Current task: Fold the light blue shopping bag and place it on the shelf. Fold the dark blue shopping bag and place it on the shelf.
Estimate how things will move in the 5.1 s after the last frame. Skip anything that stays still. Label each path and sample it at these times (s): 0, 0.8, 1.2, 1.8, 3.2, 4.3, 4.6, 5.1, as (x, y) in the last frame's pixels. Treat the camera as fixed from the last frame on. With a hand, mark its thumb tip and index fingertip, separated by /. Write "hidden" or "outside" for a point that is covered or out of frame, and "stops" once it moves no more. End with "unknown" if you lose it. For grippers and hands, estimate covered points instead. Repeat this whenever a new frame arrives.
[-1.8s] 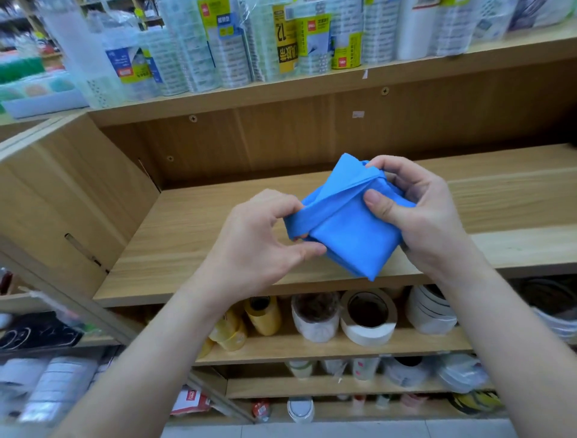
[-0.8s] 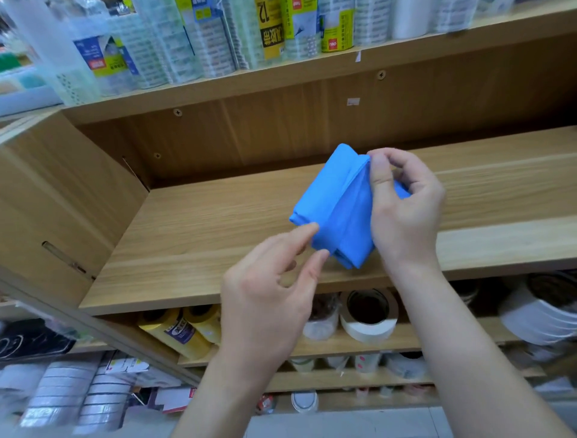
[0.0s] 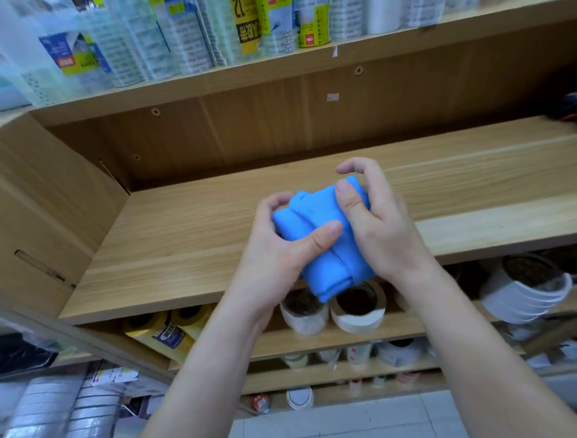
light blue shopping bag: (325, 237) (352, 256) (353, 270) (384, 258) (436, 135) (467, 135) stops
left hand: (348, 232)/(301, 198) (346, 237)/(332, 228) (331, 230)/(345, 228) (364, 238)/(365, 225) (419, 135)/(410, 125) (533, 350)/(547, 358) outside outside
right hand: (341, 182)/(335, 174) (371, 216)/(376, 205) (381, 273)/(372, 252) (435, 274)/(442, 239) (489, 142)/(469, 126) outside outside outside

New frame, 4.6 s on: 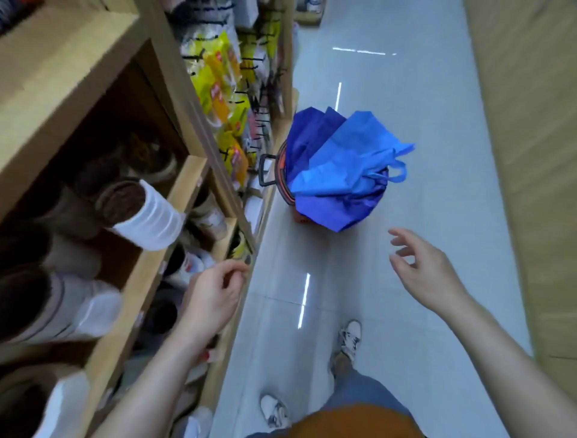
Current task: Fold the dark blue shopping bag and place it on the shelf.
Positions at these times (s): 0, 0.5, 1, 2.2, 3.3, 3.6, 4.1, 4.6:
dark blue shopping bag: (337, 210) (337, 210) (334, 211) (425, 101) (344, 240) (224, 292) outside outside
left hand: (240, 271)/(251, 272) (337, 214)/(347, 212) (349, 218)/(351, 215) (397, 68)/(389, 31) (265, 198)/(270, 231) outside unknown
right hand: (393, 256)/(387, 234) (415, 214)/(419, 209) (375, 201)/(383, 195) (460, 53)/(457, 58) (306, 146)/(292, 137) (178, 182)/(181, 176) outside unknown

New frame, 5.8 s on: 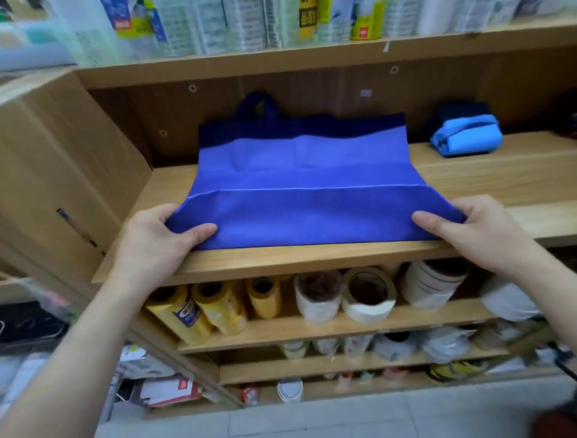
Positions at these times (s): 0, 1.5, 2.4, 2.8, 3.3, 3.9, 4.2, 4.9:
dark blue shopping bag: (307, 188) (311, 204) (306, 207) (308, 207) (301, 222) (321, 214) (299, 229) (322, 199)
left hand: (215, 220)/(201, 220) (185, 226)/(193, 227) (221, 289)/(223, 231) (180, 226)/(186, 241) (169, 222)/(158, 262) (240, 297)/(241, 229) (188, 287)/(216, 258) (316, 210)/(288, 167)
right hand: (412, 213)/(425, 236) (443, 201)/(439, 192) (404, 263)/(377, 209) (427, 210)/(418, 189) (411, 190)/(426, 170) (316, 209)/(315, 177) (314, 223)/(291, 206) (327, 198)/(342, 160)

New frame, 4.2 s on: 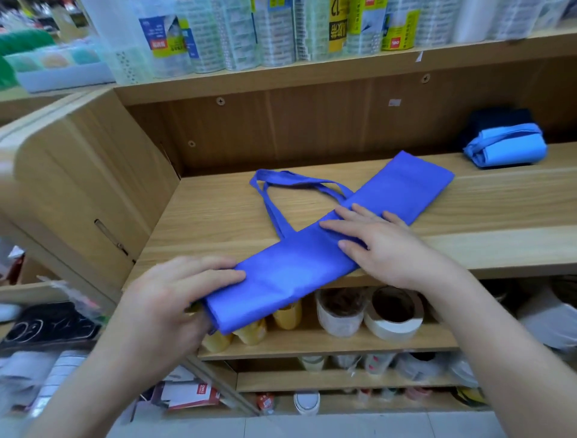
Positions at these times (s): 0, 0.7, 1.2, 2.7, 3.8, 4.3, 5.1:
dark blue shopping bag: (325, 244) (348, 212) (350, 228) (359, 211) (400, 228) (410, 224) (420, 250)
left hand: (213, 301)/(242, 271) (342, 223)/(314, 179) (353, 301)/(356, 235) (362, 218)/(330, 196) (342, 284)/(336, 239) (337, 222)/(372, 181) (325, 186)/(324, 159)
right hand: (340, 237)/(316, 218) (354, 211)/(370, 173) (336, 190)/(362, 151) (354, 234)/(368, 194) (375, 238)/(387, 215) (382, 228)/(380, 205) (383, 207)/(376, 230)

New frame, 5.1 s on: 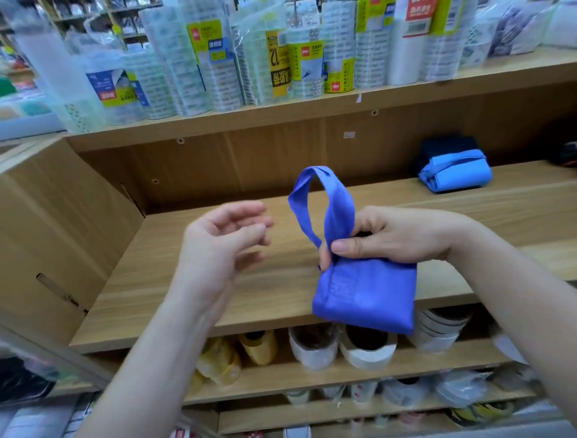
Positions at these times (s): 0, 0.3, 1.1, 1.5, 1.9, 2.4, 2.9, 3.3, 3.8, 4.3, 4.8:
dark blue shopping bag: (365, 287) (403, 310) (344, 242) (355, 252) (380, 260) (364, 257) (360, 240) (366, 225) (363, 221) (360, 214) (360, 211)
left hand: (272, 227)/(269, 201) (292, 251)/(321, 239) (299, 254)/(320, 229) (318, 244)/(340, 223) (314, 272)/(280, 244) (337, 238)/(321, 240) (346, 268)/(334, 239) (355, 247)/(335, 231) (337, 240)/(338, 229) (357, 244)/(349, 239) (353, 243)/(314, 229)
right hand: (328, 246)/(324, 268) (347, 254)/(340, 281) (349, 246)/(286, 208) (338, 246)/(331, 219) (367, 237)/(360, 217) (357, 238)/(357, 218) (347, 230)/(363, 205) (350, 224)/(376, 196) (344, 214)/(371, 195) (372, 195)/(379, 198) (400, 180)/(374, 194)

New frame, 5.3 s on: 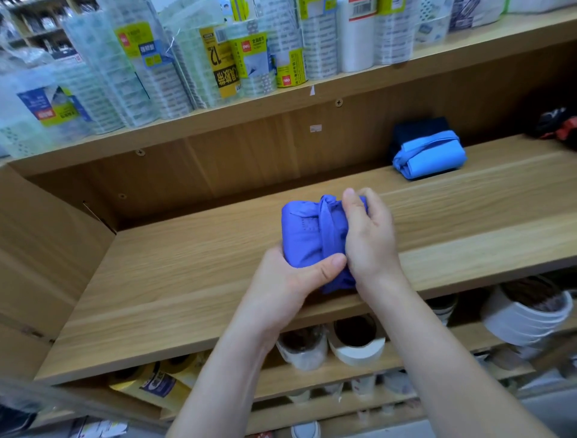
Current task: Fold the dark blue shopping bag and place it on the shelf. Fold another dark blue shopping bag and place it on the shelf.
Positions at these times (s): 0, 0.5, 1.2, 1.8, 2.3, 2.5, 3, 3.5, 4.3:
light blue shopping bag: (429, 154) (429, 154) (429, 154) (429, 154) (426, 154) (426, 153) (435, 153) (443, 148) hidden
dark blue shopping bag: (320, 239) (317, 217) (332, 206) (358, 203) (336, 178) (336, 178) (339, 176) (341, 176) hidden
left hand: (345, 261)/(336, 244) (304, 197)/(304, 203) (315, 178)/(303, 182) (352, 240)/(349, 207) (330, 199)/(329, 169) (328, 197)/(327, 167) (338, 195)/(328, 168) (352, 241)/(359, 225) outside
right hand: (348, 187)/(350, 217) (318, 211)/(326, 185) (313, 243)/(321, 178) (366, 194)/(357, 199) (406, 173)/(429, 130) (404, 174)/(426, 144) (423, 170)/(452, 123) (548, 230)/(537, 217) outside

